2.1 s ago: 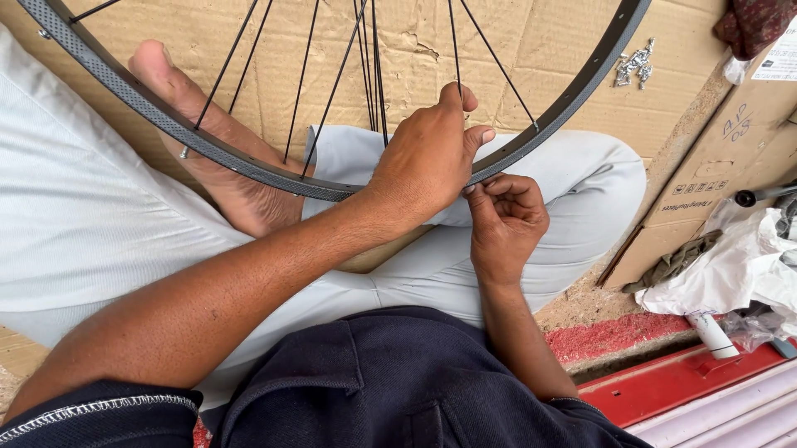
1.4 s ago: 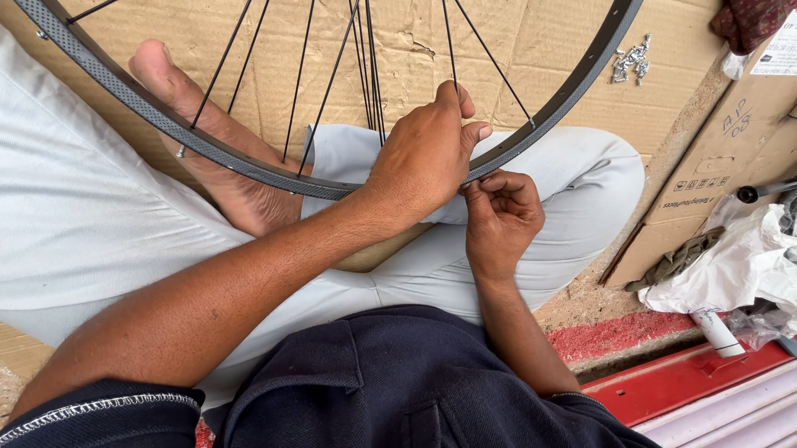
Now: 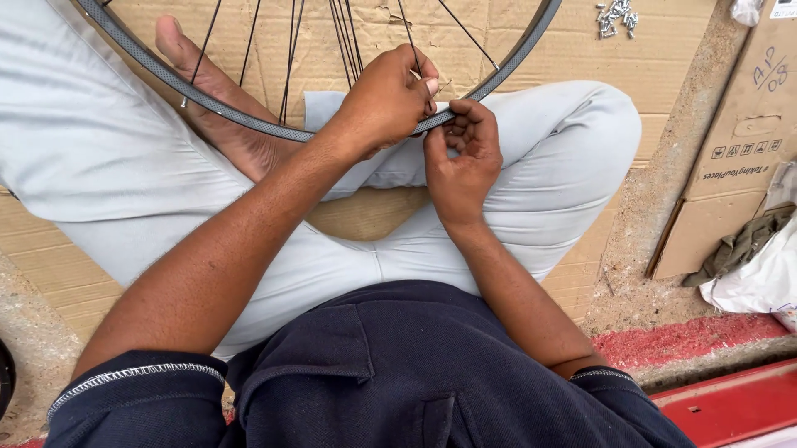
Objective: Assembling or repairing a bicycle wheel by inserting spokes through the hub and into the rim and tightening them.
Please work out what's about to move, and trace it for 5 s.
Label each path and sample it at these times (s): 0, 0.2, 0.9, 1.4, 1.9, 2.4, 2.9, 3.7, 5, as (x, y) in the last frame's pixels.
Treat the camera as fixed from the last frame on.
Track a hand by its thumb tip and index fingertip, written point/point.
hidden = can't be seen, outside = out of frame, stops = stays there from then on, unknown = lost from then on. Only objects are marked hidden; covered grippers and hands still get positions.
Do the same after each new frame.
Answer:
black spoked bicycle wheel: (330, 31) (325, 24) (318, 21) (312, 13) (309, 15) (302, 5) (304, 8) outside outside
small silver spoke nipple: hidden (466, 137) (449, 124) hidden hidden hidden (427, 130) hidden hidden
left hand: (435, 81)/(431, 79) (433, 81)/(429, 82) (430, 84)/(423, 72) (425, 81)/(418, 73) (426, 81)/(418, 73) (411, 97)/(407, 74) (427, 104)/(415, 99) (426, 96)/(407, 95) unknown
right hand: (435, 126)/(454, 104) (461, 140)/(481, 126) (444, 127)/(462, 122) (440, 123)/(454, 121) (438, 119)/(453, 110) (428, 125)/(434, 117) (430, 125)/(434, 115) (426, 119)/(429, 109) (362, 150)/(355, 106)

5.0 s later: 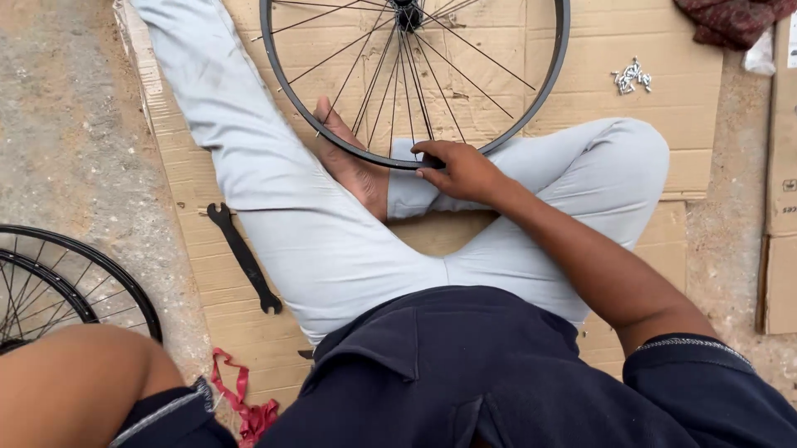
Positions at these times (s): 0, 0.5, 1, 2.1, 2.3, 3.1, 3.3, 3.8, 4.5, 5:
black spoked bicycle wheel: (408, 22) (486, 20) (461, 18) outside outside outside outside outside (387, 22) (394, 66)
right hand: (420, 173)/(416, 146) (471, 193)/(464, 167) (447, 197)/(438, 176) (412, 106)/(411, 94) (441, 14)/(434, 11) outside outside (660, 72)/(664, 63) (628, 59)/(629, 54) (485, 171)/(485, 162)

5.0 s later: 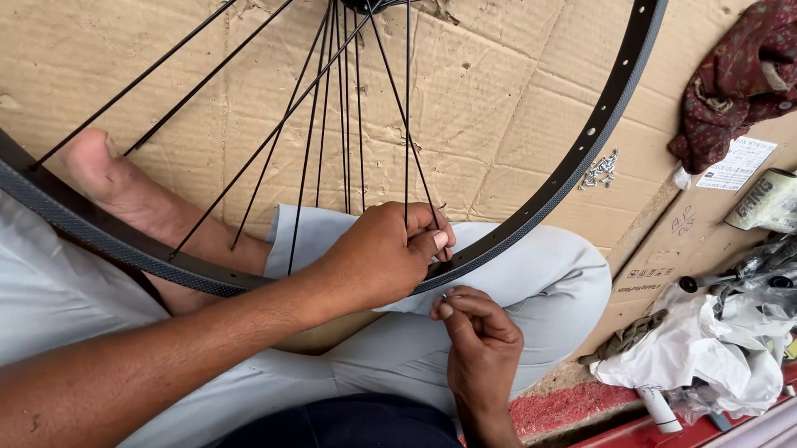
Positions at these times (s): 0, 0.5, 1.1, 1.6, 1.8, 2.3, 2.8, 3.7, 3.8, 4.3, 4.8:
black spoked bicycle wheel: (349, 81) (339, 95) (342, 86) (351, 17) (372, 1) outside outside (362, 8) (355, 5) (359, 11) outside
small silver spoke nipple: (445, 296) (455, 266) (453, 261) hidden hidden hidden (467, 251) (518, 246) stops
small silver spoke nipple: hidden hidden hidden hidden hidden hidden (604, 200) (447, 294) (447, 292) (449, 294) hidden
left hand: (449, 237)/(447, 255) (450, 237)/(448, 250) (449, 240)/(446, 256) (456, 267)/(440, 263) (459, 272)/(440, 266) (461, 264)/(437, 250) (418, 243)/(401, 229) (465, 243)/(445, 223) (465, 241)/(444, 220) (468, 239)/(448, 220) (463, 263)/(443, 232)
right hand: (450, 311)/(455, 303) (459, 280)/(473, 279) (462, 274)/(475, 266) (452, 278)/(454, 267) (453, 292)/(461, 273) (471, 316)/(481, 284) (598, 210)/(609, 200) (447, 304)/(453, 294) (449, 294)/(458, 289) (451, 293)/(461, 294) (454, 285)/(477, 253)

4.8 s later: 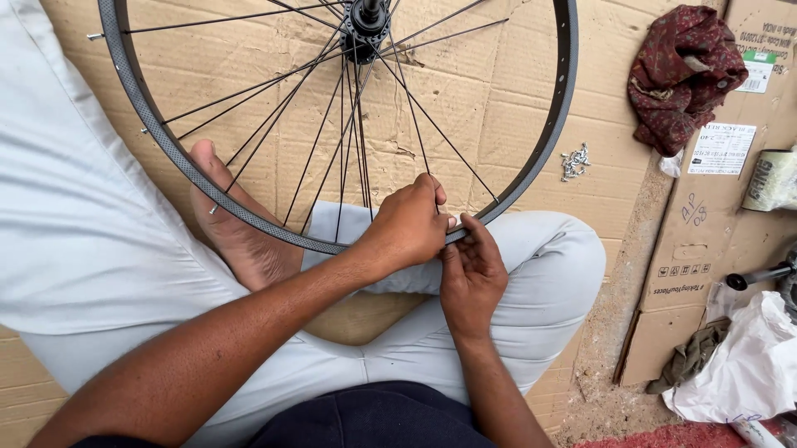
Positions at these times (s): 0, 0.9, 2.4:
black spoked bicycle wheel: (361, 44) (392, 33) (412, 72)
left hand: (452, 222)/(436, 202) (442, 215)/(428, 188) (275, 229)/(288, 193)
right hand: (449, 243)/(463, 214) (442, 246)/(455, 223) (332, 281)/(323, 257)

